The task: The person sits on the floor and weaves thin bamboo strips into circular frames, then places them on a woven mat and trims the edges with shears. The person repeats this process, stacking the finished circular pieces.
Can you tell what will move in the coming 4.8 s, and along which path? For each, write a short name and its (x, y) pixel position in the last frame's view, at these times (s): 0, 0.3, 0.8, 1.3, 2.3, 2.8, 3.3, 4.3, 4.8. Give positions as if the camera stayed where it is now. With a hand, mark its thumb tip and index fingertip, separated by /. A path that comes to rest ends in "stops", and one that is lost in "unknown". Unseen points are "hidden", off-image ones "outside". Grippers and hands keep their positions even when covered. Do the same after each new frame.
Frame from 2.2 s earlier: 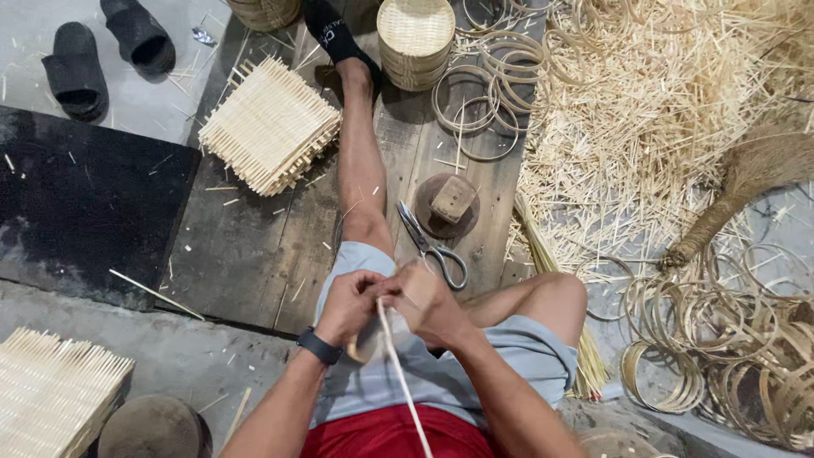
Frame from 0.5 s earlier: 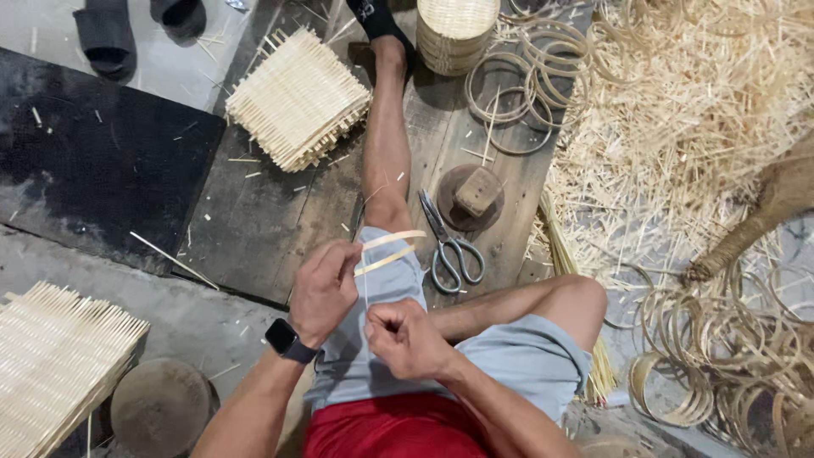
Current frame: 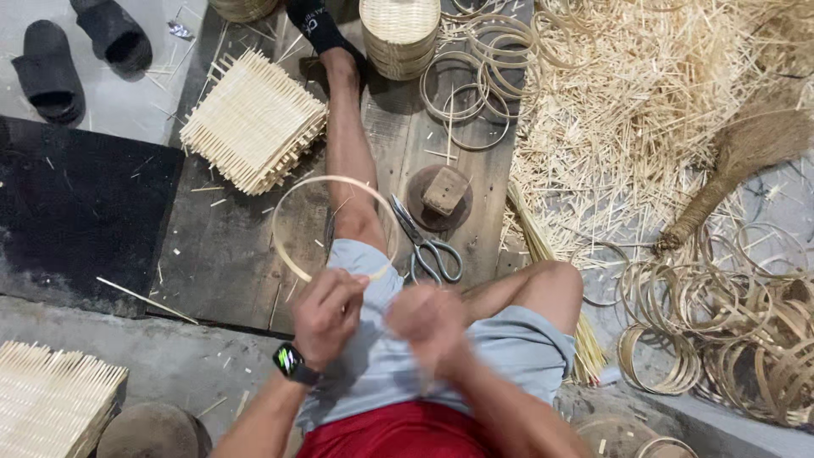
thin bamboo ring: (334, 230) (368, 212) (397, 190) (410, 307) (431, 289) (433, 267) (478, 118) hidden hidden
thin bamboo binding strip: (413, 350) (440, 360) (485, 376) hidden hidden hidden hidden hidden hidden
bundle of long bamboo strips: (541, 254) (541, 254) (541, 254) (541, 254) (541, 254) (541, 254) (541, 254) (551, 268) (580, 248)
left hand: (360, 283)/(361, 282) (393, 268)/(396, 266) (414, 260)/(426, 248) (399, 275)/(410, 280) (410, 251)/(418, 253) (400, 216)/(395, 238) (410, 157)/(409, 163) (436, 148)/(434, 146) (561, 225)/(542, 202)
right hand: (420, 309)/(424, 325) (485, 273)/(488, 299) (526, 290)/(519, 296) (443, 305)/(446, 279) (461, 258)/(452, 259) (473, 236)/(455, 241) (528, 106)/(511, 114) (544, 265)/(555, 259) (588, 273)/(589, 260)

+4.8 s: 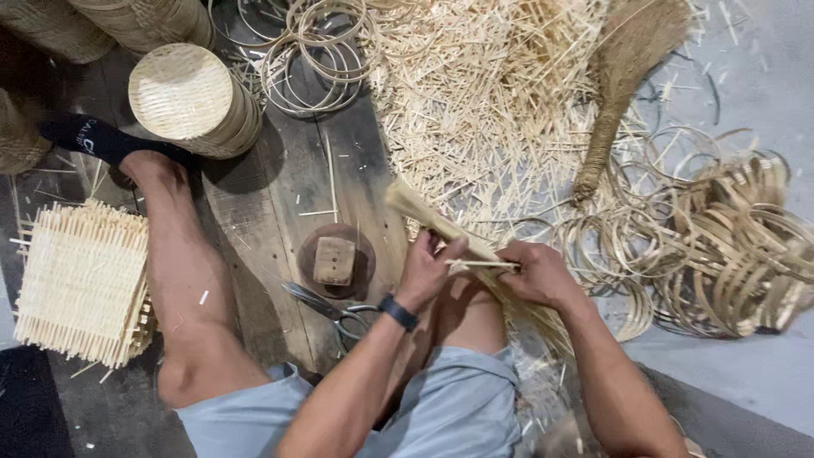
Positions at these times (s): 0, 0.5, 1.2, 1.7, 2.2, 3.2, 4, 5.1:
bundle of long bamboo strips: (481, 261) (480, 311) (469, 316) (487, 224) hidden hidden hidden hidden
metal shears: (337, 314) (337, 314) (337, 314) (337, 314) (337, 314) (337, 314) (378, 312) (470, 191)
round wooden mold with block handle: (336, 261) (336, 261) (336, 261) (336, 261) (336, 261) (336, 261) (344, 263) (339, 245)
woven bamboo mat: (81, 285) (81, 285) (81, 285) (81, 285) (81, 285) (81, 285) (81, 285) (88, 256)
left hand: (457, 237)/(434, 212) (444, 258)/(442, 226) (438, 280)/(447, 258) (424, 242)/(406, 210) (240, 363)/(250, 346) outside (344, 251)/(309, 231) (135, 279)/(86, 267)
right hand: (503, 272)/(500, 255) (497, 295)/(493, 293) (461, 316)/(482, 278) (508, 292)/(516, 273) outside (483, 280)/(484, 272) (395, 328)/(388, 302) (371, 251)/(370, 244)

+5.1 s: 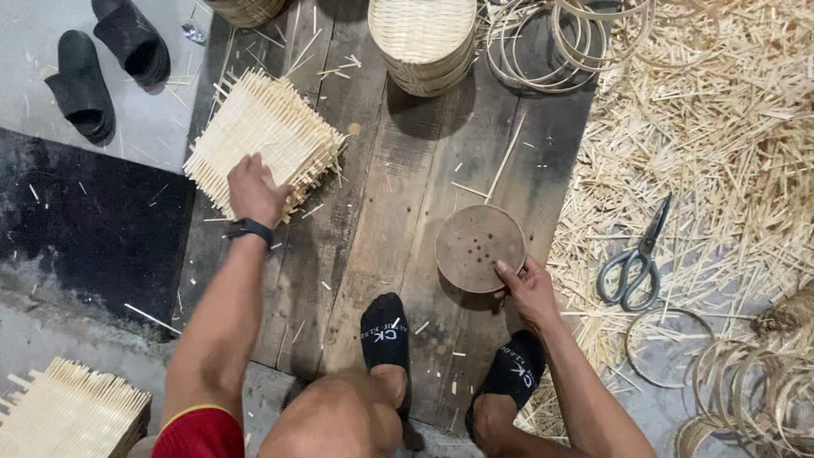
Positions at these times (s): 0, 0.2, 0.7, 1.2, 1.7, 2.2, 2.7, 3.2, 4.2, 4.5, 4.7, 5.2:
round wooden mold with block handle: (481, 248) (478, 249) (475, 271) hidden hidden hidden hidden hidden hidden hidden hidden hidden
woven bamboo mat: (262, 140) (261, 145) (432, 164) (474, 252) (460, 254) (481, 260) stops
thin bamboo ring: (669, 347) (669, 347) (669, 347) (669, 347) (669, 347) (659, 357) (589, 443) (546, 453) (506, 325) (502, 301) (491, 266) (478, 257)
left hand: (286, 178)/(256, 149) (276, 181)/(265, 166) (394, 236)/(407, 227) (434, 248)/(409, 224) (423, 248)/(410, 229) (480, 285)/(482, 273) (575, 361)/(588, 369) (547, 281)/(518, 358) (485, 247)/(468, 272) (467, 230)/(458, 257) (451, 225)/(447, 231) (443, 233)/(437, 223)
right hand: (500, 265)/(499, 256) (508, 270)/(504, 272) (576, 274)/(532, 272) (516, 268)/(522, 263) (607, 301)/(614, 297) (640, 385)/(643, 383) (612, 409)/(621, 393) (523, 386)/(531, 367) (597, 302)/(566, 323) (584, 292)/(555, 296) (547, 274)/(550, 265) (521, 262)/(533, 255)

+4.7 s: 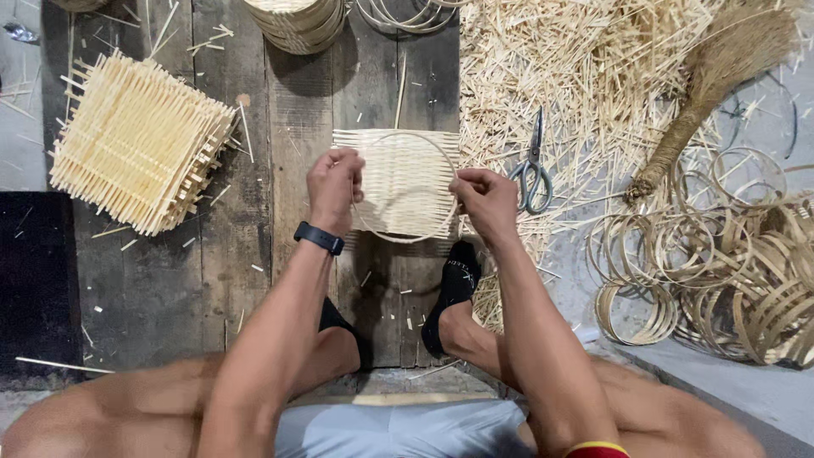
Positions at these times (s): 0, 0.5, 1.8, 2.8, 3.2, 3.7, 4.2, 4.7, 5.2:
metal shears: (533, 163) (533, 163) (533, 163) (533, 163) (533, 163) (532, 167) (534, 184) (468, 226) (471, 204)
round wooden mold with block handle: hidden hidden hidden hidden hidden (396, 188) (425, 188) stops
woven bamboo mat: (397, 183) (397, 183) (395, 178) (398, 186) (395, 191) (422, 202) (432, 170) (423, 173) (424, 169)
thin bamboo ring: (406, 186) (396, 188) (393, 184) (398, 195) (393, 198) (400, 192) (425, 184) stops
left hand: (359, 155)/(357, 163) (357, 175)/(350, 168) (380, 147)/(378, 139) (393, 144)/(393, 146) (402, 157)/(397, 146) (404, 229)/(390, 201) (434, 216)/(415, 160) (426, 218)/(426, 175) (447, 208)/(434, 175)
right hand: (454, 179)/(455, 173) (433, 183)/(442, 174) (393, 224)/(408, 168) (398, 130)/(399, 151) (475, 146)/(480, 138) (514, 203)/(528, 193) (522, 211)/(526, 200) (453, 234)/(460, 255) (477, 227)/(500, 214)

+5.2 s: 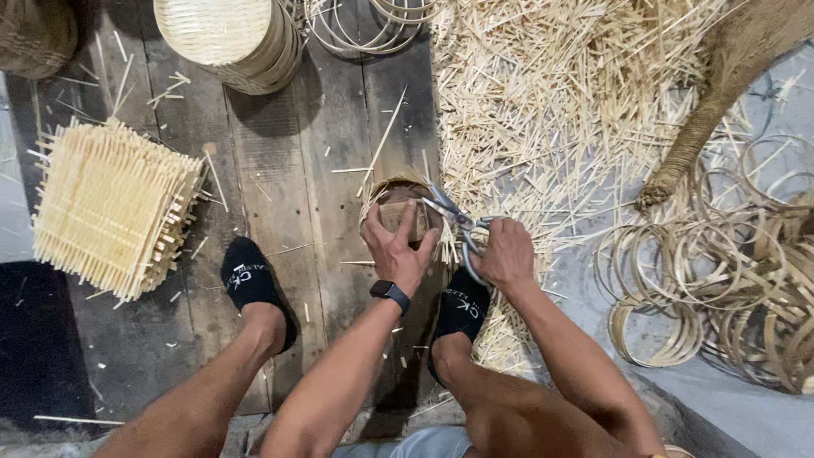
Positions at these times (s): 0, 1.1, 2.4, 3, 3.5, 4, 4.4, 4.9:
metal shears: (462, 225) (474, 216) (470, 220) (456, 218) (466, 215) (469, 217) (482, 216) (493, 209)
left hand: (434, 234)/(415, 202) (426, 238)/(398, 196) (412, 248)/(402, 195) (395, 264)/(420, 214) (410, 250)/(396, 193) (417, 243)/(399, 195) (406, 251)/(415, 204) (402, 241)/(405, 201)
right hand: (472, 247)/(497, 231) (479, 228)/(504, 218) (477, 230)/(500, 220) (471, 232)/(486, 212) (481, 227)/(492, 215) (479, 227)/(495, 216) (487, 227)/(500, 225) (495, 226)/(507, 221)

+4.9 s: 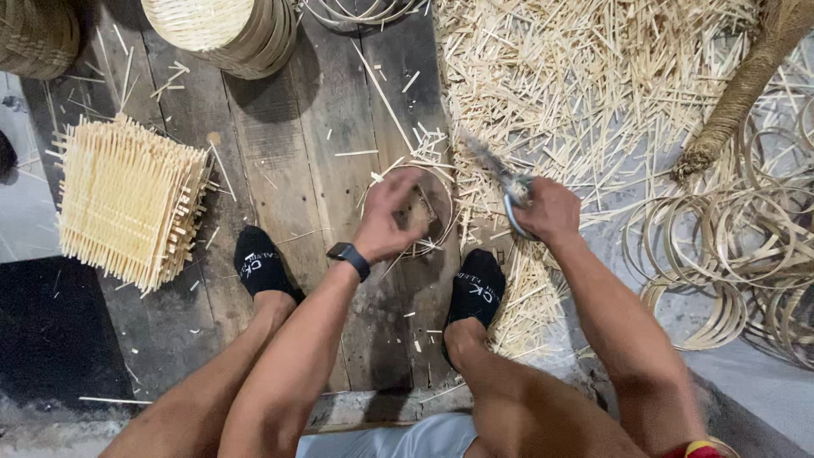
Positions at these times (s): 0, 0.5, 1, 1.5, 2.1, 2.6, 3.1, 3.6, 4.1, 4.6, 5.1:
metal shears: (509, 183) (538, 168) stops
round wooden mold with block handle: (412, 206) (427, 227) (424, 220) (425, 215) (422, 209) (446, 217) (514, 214) (499, 228) (504, 233) (458, 215) (398, 196)
woven bamboo mat: hidden hidden hidden hidden (407, 204) (418, 204) (383, 193) (349, 112) outside outside outside
thin bamboo ring: (411, 206) (428, 223) (424, 220) (425, 217) (416, 208) (421, 204) (383, 193) (349, 112) outside outside outside
left hand: (413, 222)/(413, 180) (424, 179)/(422, 170) (379, 190)/(376, 192) (387, 206)/(388, 207) (392, 229)/(390, 217) (388, 194)/(387, 179) (354, 183)/(336, 172) (347, 176)/(361, 161) (221, 33)/(233, 32) (340, 136)/(329, 110) (320, 155)/(315, 167)
right hand: (513, 201)/(526, 196) (450, 202)/(453, 196) (453, 220)/(459, 221) (460, 219)/(456, 217) (462, 218)/(461, 214) (469, 221)/(466, 207) (557, 227)/(528, 207) (541, 238)/(514, 223) (545, 241)/(521, 229) (508, 212)/(474, 198) (441, 207)/(435, 209)

